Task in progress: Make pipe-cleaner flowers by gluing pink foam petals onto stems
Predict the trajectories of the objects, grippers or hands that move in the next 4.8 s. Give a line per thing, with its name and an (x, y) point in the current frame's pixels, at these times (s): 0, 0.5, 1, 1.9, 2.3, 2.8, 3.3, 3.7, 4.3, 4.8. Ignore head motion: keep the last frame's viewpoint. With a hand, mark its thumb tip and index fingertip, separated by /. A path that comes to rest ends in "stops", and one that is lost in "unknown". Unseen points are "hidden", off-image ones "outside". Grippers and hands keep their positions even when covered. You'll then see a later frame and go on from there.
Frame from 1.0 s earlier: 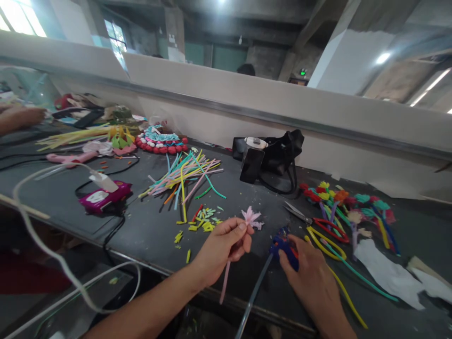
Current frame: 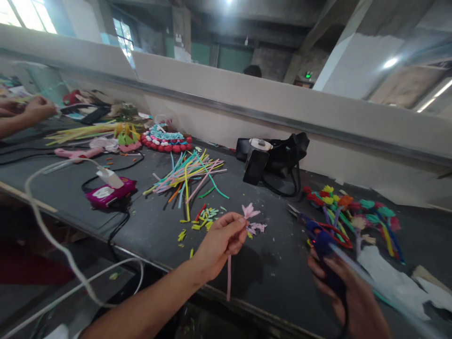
blue hot glue gun: (322, 241) (298, 259) (288, 262) (289, 261) (288, 261) (288, 261) (306, 267) (291, 243) (283, 240) (283, 240)
right hand: (319, 254)/(313, 250) (291, 277)/(282, 264) (285, 286)/(273, 271) (281, 286)/(277, 271) (278, 286)/(277, 273) (280, 285)/(274, 276) (281, 275)/(295, 251) (287, 251)/(297, 246) (270, 229)/(265, 226) (250, 221)/(246, 223)

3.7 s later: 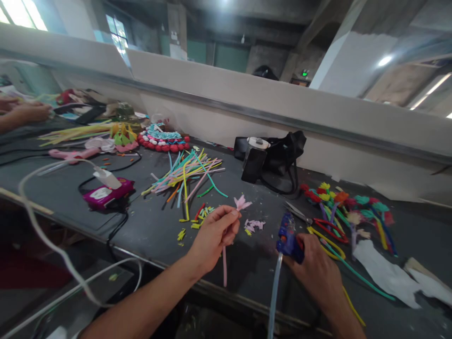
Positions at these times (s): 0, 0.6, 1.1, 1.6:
pink flower on pipe-cleaner stem: (241, 205) (243, 207) (243, 207) (249, 213)
left hand: (240, 212)/(238, 218) (242, 213)/(240, 219) (242, 213)/(238, 221) (250, 218)/(245, 227)
right hand: (284, 248)/(294, 242) (268, 226)/(263, 224) (248, 219)/(244, 221) (271, 235)/(269, 228)

